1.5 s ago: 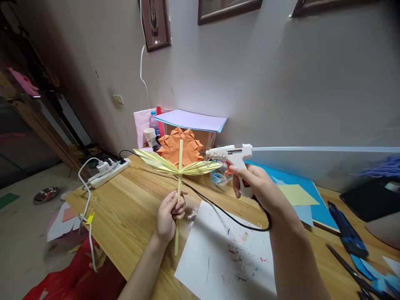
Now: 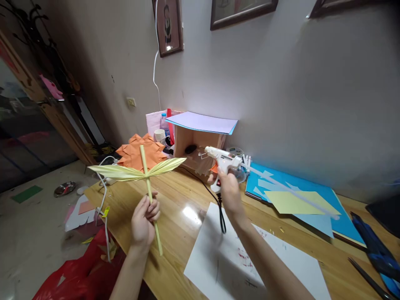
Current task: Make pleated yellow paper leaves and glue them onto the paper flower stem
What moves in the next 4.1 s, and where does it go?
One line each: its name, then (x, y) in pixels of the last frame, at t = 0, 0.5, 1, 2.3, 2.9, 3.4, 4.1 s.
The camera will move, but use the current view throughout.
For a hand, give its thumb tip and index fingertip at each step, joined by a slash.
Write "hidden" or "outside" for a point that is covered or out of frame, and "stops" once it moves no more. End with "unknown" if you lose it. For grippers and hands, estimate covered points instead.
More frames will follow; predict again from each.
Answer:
white hot glue gun: (224, 163) (173, 178) stops
orange and yellow paper flower with stem and pleated leaves: (146, 170) (120, 172) (241, 139) (293, 160) (281, 163) (281, 164) (307, 169)
left hand: (153, 197)/(156, 194) (129, 210)/(136, 208) (233, 190)/(238, 195) (301, 179)/(291, 177) (295, 177)/(287, 175) (291, 177)/(284, 176) (305, 187)/(298, 192)
right hand: (217, 168)/(209, 180) (171, 184)/(169, 180) (231, 203)/(231, 215) (296, 189)/(282, 187) (287, 191)/(272, 190) (285, 193)/(270, 192) outside/(381, 187)

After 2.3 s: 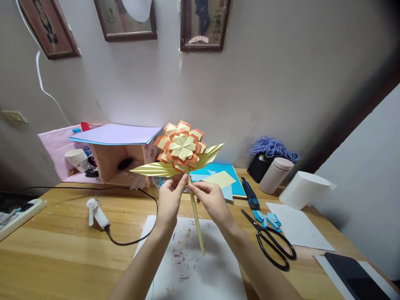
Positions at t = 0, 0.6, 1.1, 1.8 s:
orange and yellow paper flower with stem and pleated leaves: (185, 162) (178, 166) (178, 167) (187, 168)
left hand: (188, 176)/(188, 175) (185, 176)/(185, 174) (183, 177)/(184, 175) (189, 182)/(190, 187)
right hand: (189, 185)/(184, 185) (183, 189)/(178, 191) (182, 191)/(176, 193) (226, 173)/(220, 169)

